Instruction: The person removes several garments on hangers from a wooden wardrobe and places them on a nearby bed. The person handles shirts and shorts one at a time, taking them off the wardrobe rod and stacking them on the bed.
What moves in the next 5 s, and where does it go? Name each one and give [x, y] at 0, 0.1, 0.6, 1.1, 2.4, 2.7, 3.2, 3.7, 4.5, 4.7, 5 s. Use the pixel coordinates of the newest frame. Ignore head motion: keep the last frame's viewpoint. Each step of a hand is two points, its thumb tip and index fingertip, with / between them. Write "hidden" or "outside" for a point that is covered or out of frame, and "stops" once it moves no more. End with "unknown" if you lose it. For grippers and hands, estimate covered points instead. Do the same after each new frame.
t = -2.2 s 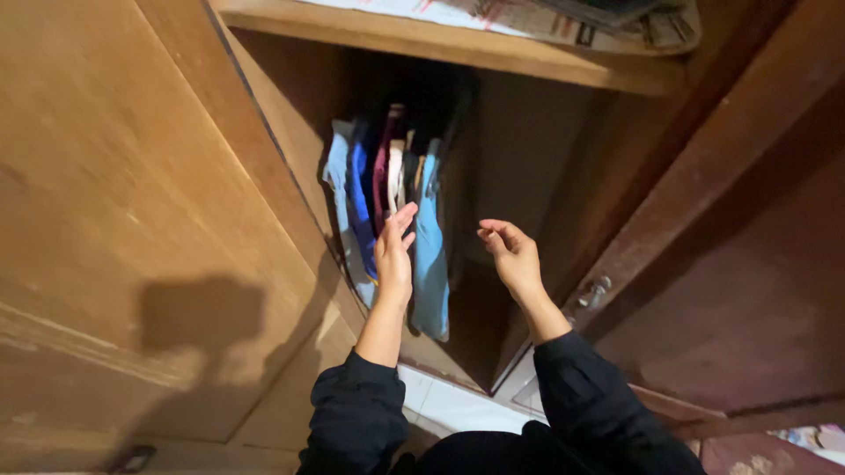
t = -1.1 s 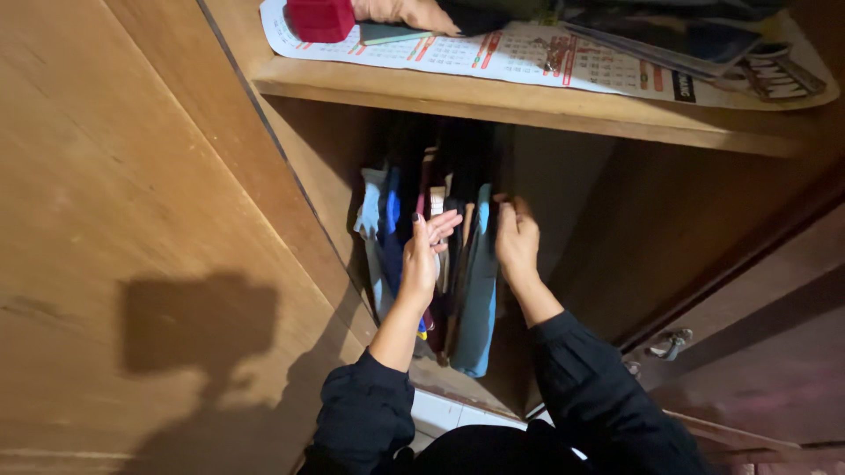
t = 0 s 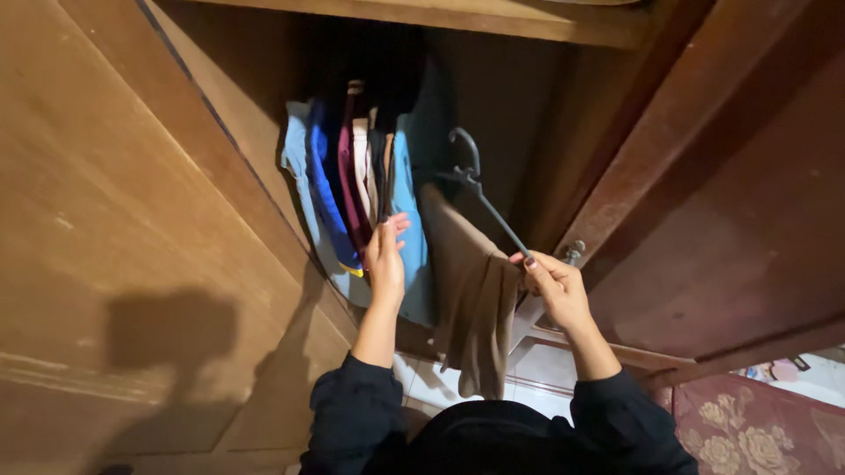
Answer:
tan garment on grey hanger: [473, 284] [474, 287] [473, 325] [469, 410] outside outside outside outside outside outside outside
left hand: [386, 224]/[403, 218] [389, 225]/[402, 218] [404, 263]/[392, 237] [425, 297]/[423, 301] [501, 391]/[508, 422] [564, 423]/[570, 453] [671, 458]/[669, 442] [673, 451]/[678, 429] outside outside/[678, 465] [694, 473]/[702, 434]
right hand: [530, 262]/[515, 262] [539, 269]/[523, 271] [572, 343]/[551, 337] outside/[578, 472] outside outside outside outside outside outside outside

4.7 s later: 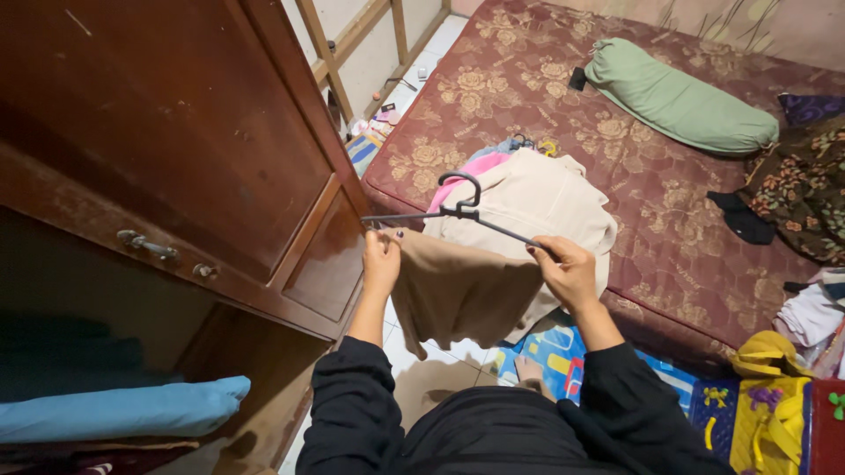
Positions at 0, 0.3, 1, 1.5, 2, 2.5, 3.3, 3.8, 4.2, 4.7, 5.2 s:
tan garment on grey hanger: [462, 277] [459, 280] [491, 244] [540, 197] [539, 213] stops
left hand: [396, 237]/[383, 238] [383, 234]/[358, 215] [438, 177]/[409, 152] [497, 130]/[463, 111] [484, 147]/[449, 134] [431, 210]/[395, 209] [287, 427]/[243, 445] outside outside outside outside
right hand: [538, 248]/[536, 243] [530, 250]/[529, 247] [571, 183]/[569, 183] [621, 127]/[620, 128] [614, 112]/[624, 92] [517, 140]/[513, 129] [346, 282]/[335, 280] [235, 344]/[221, 347] [67, 363]/[50, 369] outside outside

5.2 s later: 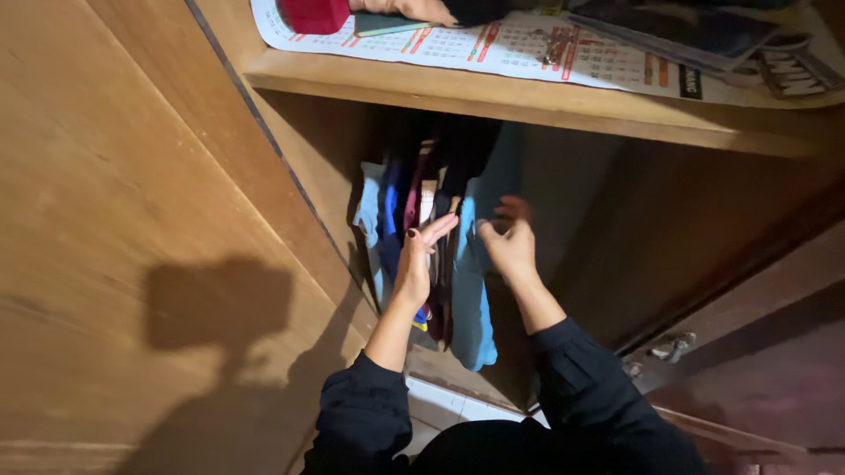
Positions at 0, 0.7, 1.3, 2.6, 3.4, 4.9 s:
light blue shirt on black hanger: [471, 277] [488, 270] [518, 302] outside outside outside
left hand: [411, 232]/[449, 216] [405, 226]/[444, 213] [445, 266]/[447, 237] outside outside outside
right hand: [479, 219]/[504, 199] [498, 183]/[509, 176] [539, 290]/[545, 273] outside outside outside

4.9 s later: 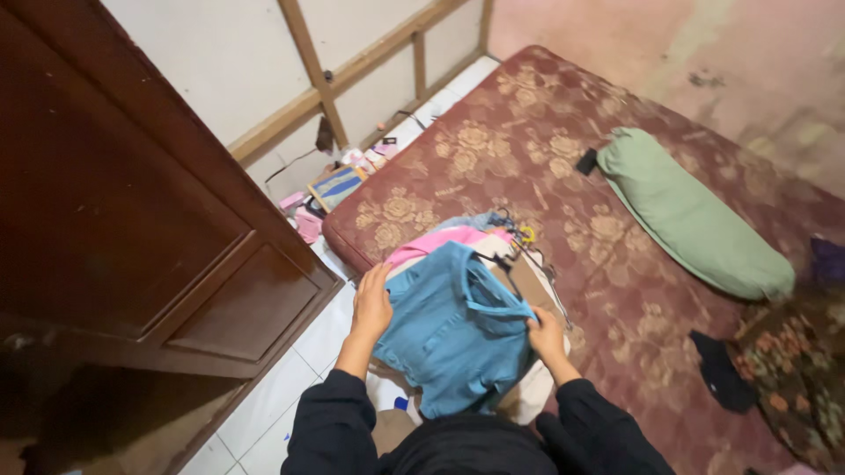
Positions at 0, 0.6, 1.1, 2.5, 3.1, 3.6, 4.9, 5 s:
light blue shirt on black hanger: [456, 330] [471, 335] [342, 323] stops
left hand: [385, 293]/[388, 264] [381, 320]/[375, 292] [319, 361]/[298, 336] outside outside outside outside outside
right hand: [525, 311]/[525, 298] [536, 280]/[545, 264] [421, 294]/[419, 280] [8, 467]/outside outside outside outside outside

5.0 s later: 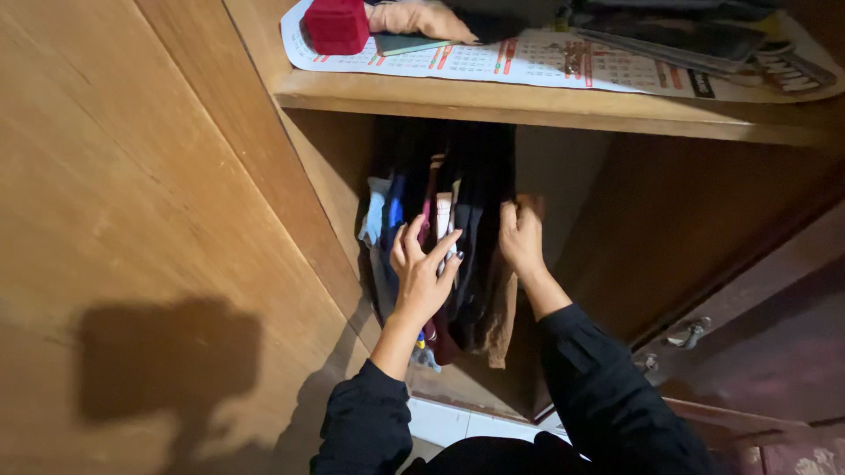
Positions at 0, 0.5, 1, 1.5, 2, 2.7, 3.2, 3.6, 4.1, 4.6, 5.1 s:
brown top on black hanger: [503, 280] [522, 282] [541, 342] [568, 386] [581, 387] [573, 394] [555, 420] [560, 466] outside outside outside
left hand: [458, 257]/[459, 235] [482, 264]/[482, 237] [512, 278]/[516, 252] [537, 291]/[536, 262] [544, 326]/[544, 324] [545, 354]/[545, 349] [488, 374]/[495, 374] [502, 424]/[504, 419] outside outside outside
right hand: [507, 201]/[512, 200] [542, 246]/[548, 246] [599, 336]/[602, 337] [684, 387]/[682, 391] [719, 371]/[705, 350] [691, 377]/[689, 362] [699, 416]/[700, 407] outside outside outside outside

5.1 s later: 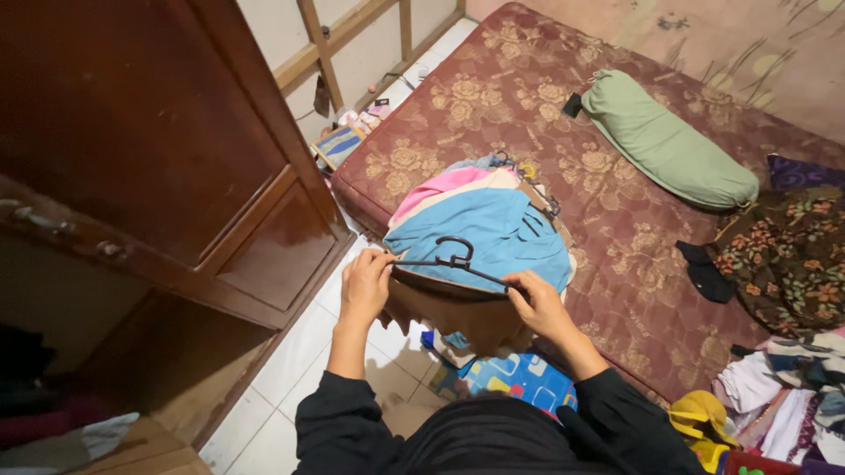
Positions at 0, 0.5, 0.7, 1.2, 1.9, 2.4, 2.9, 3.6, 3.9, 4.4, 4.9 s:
brown top on black hanger: [452, 310] [444, 304] [432, 299] [455, 282] [505, 239] stops
left hand: [390, 267]/[393, 259] [392, 263]/[396, 256] [383, 259]/[387, 253] [419, 217]/[420, 189] [469, 206]/[464, 180] [491, 199]/[488, 178] [506, 191]/[498, 166] [438, 259]/[414, 238] [384, 335]/[350, 320] [287, 443]/[238, 442] [122, 442]/[61, 448]
right hand: [510, 292]/[506, 281] [499, 296]/[496, 286] [488, 294]/[485, 285] [510, 255]/[507, 247] [565, 188]/[562, 183] [575, 183]/[570, 180] [594, 166]/[593, 155] [490, 209]/[485, 200] [420, 260]/[411, 250] [324, 340]/[313, 335] [192, 328]/[179, 327]

